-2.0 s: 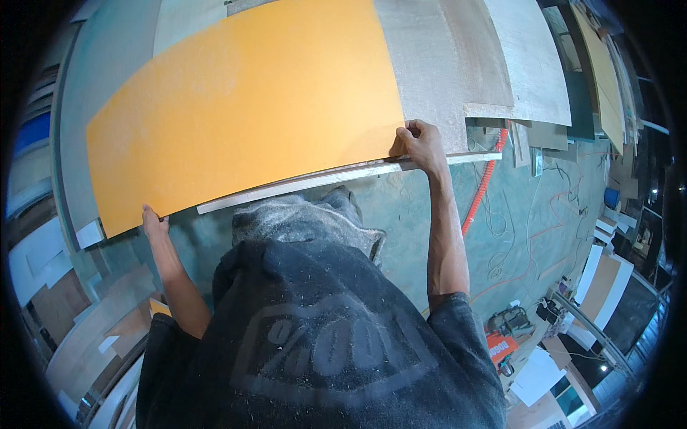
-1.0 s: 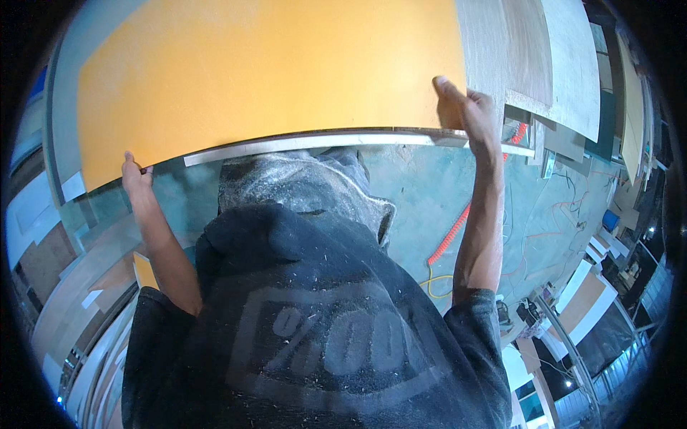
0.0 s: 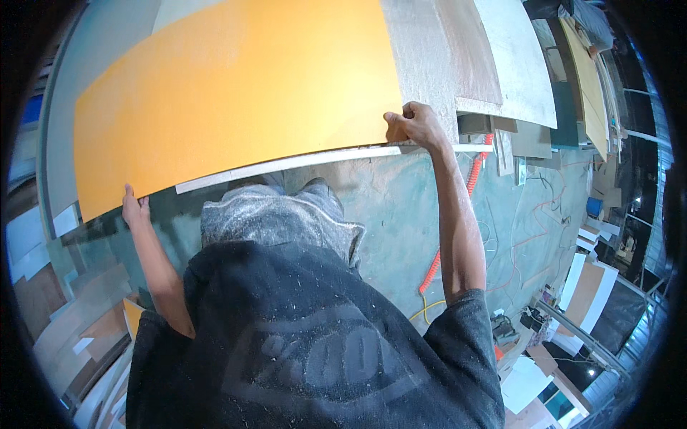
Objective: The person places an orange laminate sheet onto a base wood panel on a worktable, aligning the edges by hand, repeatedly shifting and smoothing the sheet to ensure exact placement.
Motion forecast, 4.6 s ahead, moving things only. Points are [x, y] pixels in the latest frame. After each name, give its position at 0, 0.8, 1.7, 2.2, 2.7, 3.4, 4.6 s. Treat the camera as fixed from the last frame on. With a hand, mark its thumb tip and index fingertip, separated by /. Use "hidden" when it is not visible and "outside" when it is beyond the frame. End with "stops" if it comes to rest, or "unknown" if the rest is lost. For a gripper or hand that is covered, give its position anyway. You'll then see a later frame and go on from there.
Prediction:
orange laminate sheet: [236, 86] [231, 105] [223, 96] [226, 86] [222, 57] [227, 31] [233, 16]
plywood saw sled with wooden rails: [423, 59] [423, 59] [423, 59] [416, 51] [401, 23] [398, 3] outside
left hand: [125, 185]/[130, 183] [124, 209]/[131, 205] [227, 62]/[207, 47] [315, 58]/[306, 23] [306, 29]/[297, 1] [305, 5]/outside outside
right hand: [385, 116]/[401, 119] [373, 139]/[398, 140] [295, 198]/[303, 142] [291, 171]/[289, 140] [275, 150]/[279, 103] [268, 107]/[279, 65] [267, 81]/[280, 31]

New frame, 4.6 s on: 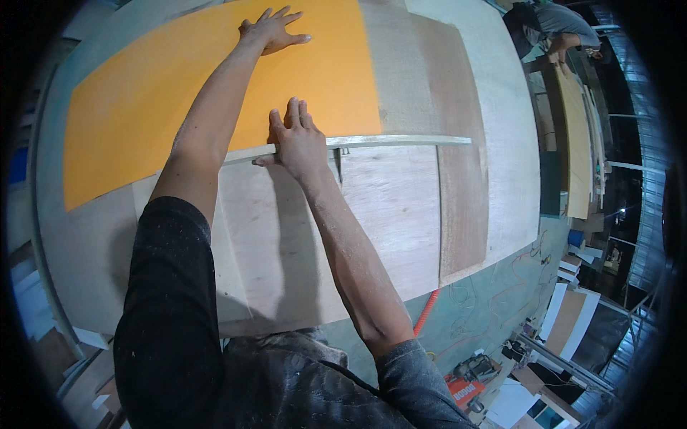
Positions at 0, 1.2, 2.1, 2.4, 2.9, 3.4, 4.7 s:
orange laminate sheet: [225, 80] [228, 79] [229, 75] [223, 74] [234, 84] [234, 84] [240, 73]
plywood saw sled with wooden rails: [401, 66] [397, 61] [396, 78] [397, 79] [404, 80] stops
left hand: [305, 43]/[298, 14] [278, 18]/outside [291, 35]/[272, 6] [295, 34]/[277, 6] [120, 139]/[111, 158] [116, 151]/[125, 155] [145, 115]/[123, 121]
right hand: [260, 165]/[274, 109] [267, 145]/[279, 115] [271, 157]/[278, 129] [269, 158]/[279, 129] [359, 124]/[377, 132] [361, 121]/[377, 128] [346, 127]/[367, 114]

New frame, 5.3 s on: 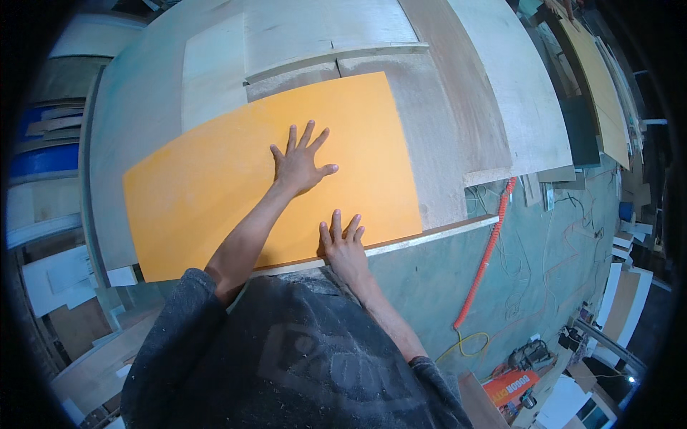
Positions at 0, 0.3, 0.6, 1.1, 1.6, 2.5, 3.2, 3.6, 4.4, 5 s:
orange laminate sheet: [270, 182] [267, 156] [264, 135] [260, 99] [259, 73] [256, 53] [267, 56] [261, 59] [257, 56] [251, 59]
plywood saw sled with wooden rails: [429, 142] [425, 120] [418, 102] [407, 66] [396, 42] [388, 23] [390, 24] [386, 23] [392, 25] [392, 24]
left hand: [334, 168]/[326, 131] [328, 144]/[322, 109] unknown
right hand: [331, 242]/[326, 221] [324, 214]/[322, 196] [319, 190]/[316, 172] [310, 141]/[307, 124] [302, 106]/[302, 92] [303, 84]/[296, 64] [301, 90]/[298, 69] [299, 92]/[298, 74] [301, 102]/[300, 85] [361, 63]/[380, 67]

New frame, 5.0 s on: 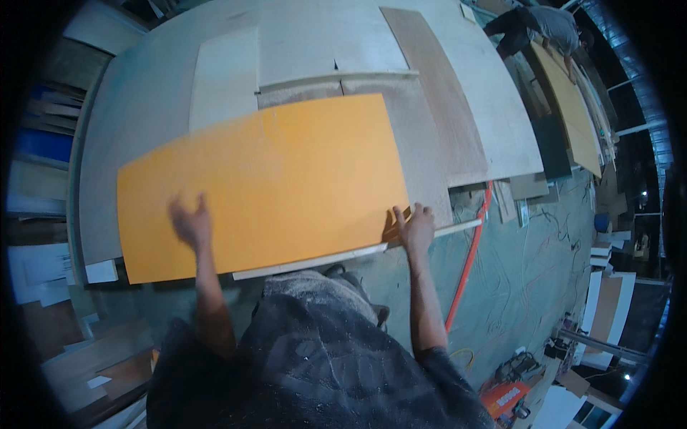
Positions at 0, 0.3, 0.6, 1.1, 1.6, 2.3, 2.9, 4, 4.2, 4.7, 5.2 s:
orange laminate sheet: [266, 191] [269, 196] [282, 188] [281, 190] [287, 189] [275, 186] [279, 173] [279, 151] [280, 142] [279, 129] [277, 119]
plywood saw sled with wooden rails: [419, 152] [419, 152] [419, 152] [419, 152] [419, 152] [419, 152] [421, 145] [417, 121] [417, 112] [414, 97] [411, 92]
left hand: [206, 196]/[184, 195] [169, 254]/[176, 252] [172, 251]/[177, 251] unknown
right hand: [393, 211]/[410, 210] [393, 208]/[410, 211] [400, 204]/[414, 207] [401, 205]/[417, 208] [403, 211]/[419, 215] [345, 249]/[344, 222] [325, 252]/[321, 231] [322, 212]/[314, 191] [321, 200]/[314, 179] [320, 182]/[314, 161] [319, 167]/[314, 148]

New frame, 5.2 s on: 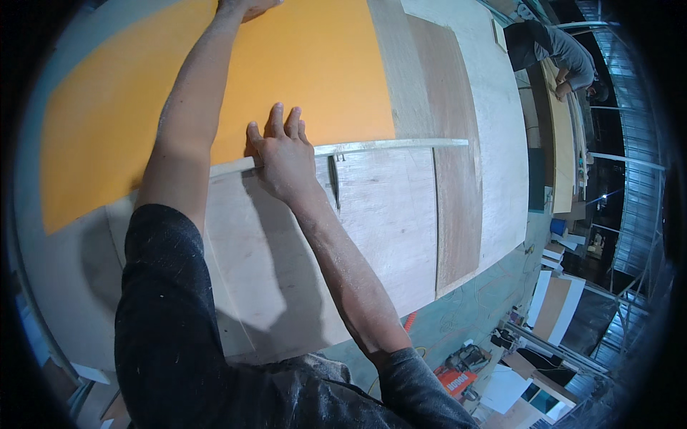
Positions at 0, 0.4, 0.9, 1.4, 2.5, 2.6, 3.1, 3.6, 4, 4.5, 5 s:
orange laminate sheet: [215, 77] [222, 81] [217, 78] [216, 81] [218, 96] [222, 97] [228, 90] [229, 87] [232, 84] [233, 86] [218, 82]
left hand: [281, 3]/outside [279, 6]/outside [285, 10]/outside [293, 23]/[282, 1] [94, 172]/[103, 172] [97, 170]/[105, 167] [94, 173]/[101, 171] [91, 176]/[98, 173] [88, 173]/[96, 169] [91, 180]/[99, 177] [95, 174]/[102, 180]
right hand: [262, 152]/[258, 122] [265, 151]/[262, 123] [273, 160]/[263, 129] [271, 172]/[262, 139] [360, 131]/[387, 144] [364, 129]/[386, 145] [370, 124]/[386, 139] [371, 122]/[389, 140] [370, 128]/[390, 145] [379, 132]/[395, 149] [379, 136]/[397, 150]

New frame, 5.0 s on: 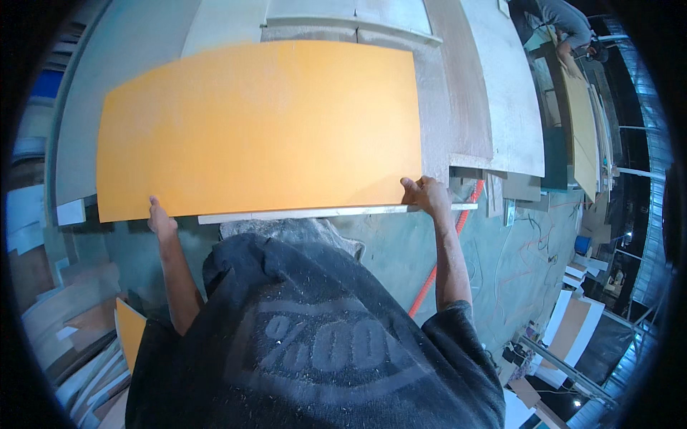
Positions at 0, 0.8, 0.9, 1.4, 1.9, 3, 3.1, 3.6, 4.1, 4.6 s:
orange laminate sheet: [263, 129] [269, 125] [269, 122] [273, 107] [275, 94] [279, 89] [275, 91] [274, 94] [275, 91] [286, 91]
plywood saw sled with wooden rails: [433, 123] [437, 119] [435, 116] [430, 100] [427, 85] [430, 88] [426, 85] [425, 85] [428, 82] [427, 89]
left hand: [150, 197]/[155, 199] [334, 71]/[319, 45] [334, 72]/[319, 45] [332, 58]/[317, 35] [334, 43]/[319, 22] [335, 30]/[318, 11] [331, 29]/[313, 9] [330, 32]/[311, 10] [335, 40]/[319, 20] [347, 53]/[333, 33]
right hand: [401, 181]/[417, 190] [299, 210]/[307, 183] [302, 209]/[305, 184] [291, 203]/[305, 162] [292, 181]/[309, 139] [295, 173]/[315, 126] [293, 173]/[312, 124] [295, 174]/[312, 129] [301, 178]/[313, 135] [305, 177]/[322, 138]

